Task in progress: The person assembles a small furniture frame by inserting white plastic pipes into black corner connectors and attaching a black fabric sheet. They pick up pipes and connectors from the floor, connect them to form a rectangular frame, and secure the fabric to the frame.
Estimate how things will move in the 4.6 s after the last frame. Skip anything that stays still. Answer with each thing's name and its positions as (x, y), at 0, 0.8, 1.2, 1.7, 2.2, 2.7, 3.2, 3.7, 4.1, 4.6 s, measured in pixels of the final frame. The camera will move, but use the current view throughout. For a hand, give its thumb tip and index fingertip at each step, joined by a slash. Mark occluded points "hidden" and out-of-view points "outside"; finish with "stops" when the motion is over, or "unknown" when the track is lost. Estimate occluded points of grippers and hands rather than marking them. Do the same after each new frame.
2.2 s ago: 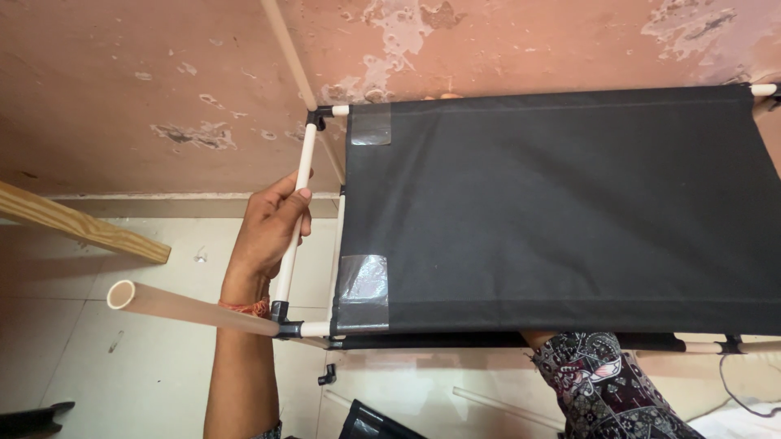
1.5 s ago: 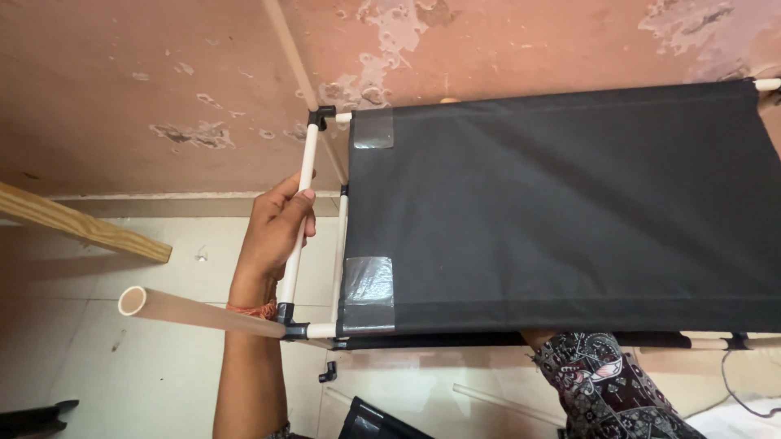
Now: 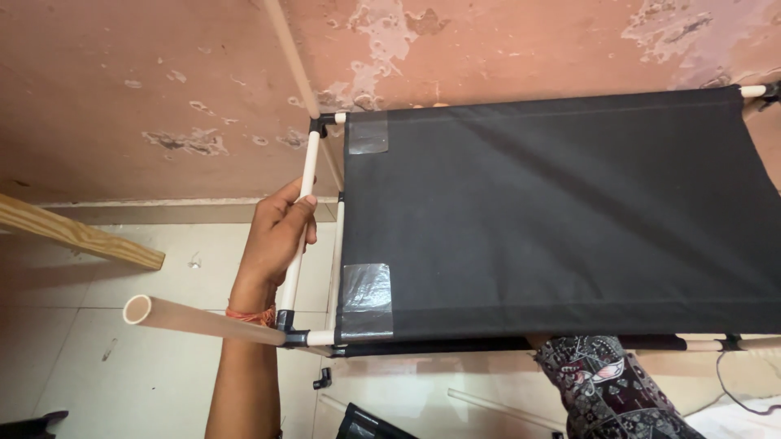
white pipe rack with black fabric shelves: (549, 216) (546, 217) (549, 218) (547, 213) (547, 223) (546, 235) (552, 235) (568, 225) (554, 232) (556, 231)
left hand: (310, 197)/(321, 176) (300, 196)/(312, 180) (308, 197)/(321, 183) (304, 193)/(319, 182) (247, 243)/(268, 215) (240, 356)/(240, 287) (286, 331)/(292, 306) (296, 320)/(306, 310) (311, 314)/(298, 333) (302, 305)/(295, 336)

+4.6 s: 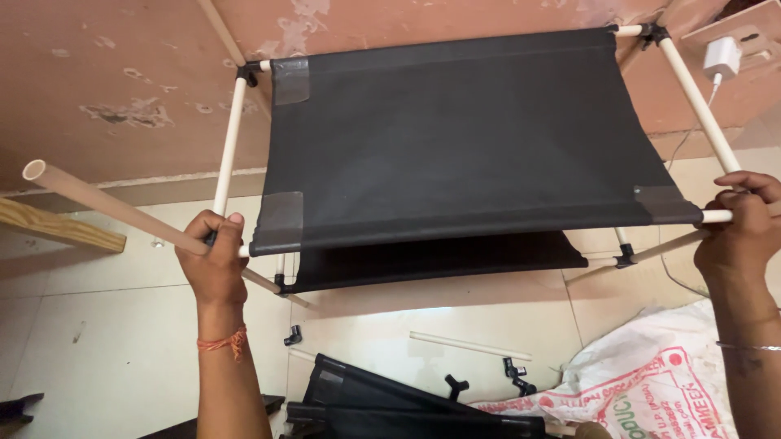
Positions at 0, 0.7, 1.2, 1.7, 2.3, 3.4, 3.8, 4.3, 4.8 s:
left hand: (236, 215)/(231, 241) (231, 220)/(230, 232) (247, 261)/(247, 235) (206, 238)/(235, 249) (210, 245)/(236, 264) (285, 255)/(297, 273) (280, 259)/(295, 272) stops
right hand: (728, 205)/(726, 195) (728, 205)/(728, 197) (744, 191)/(715, 216) (732, 202)/(726, 213) (747, 199)/(731, 221) (623, 232)/(609, 235) (626, 232)/(613, 235) stops

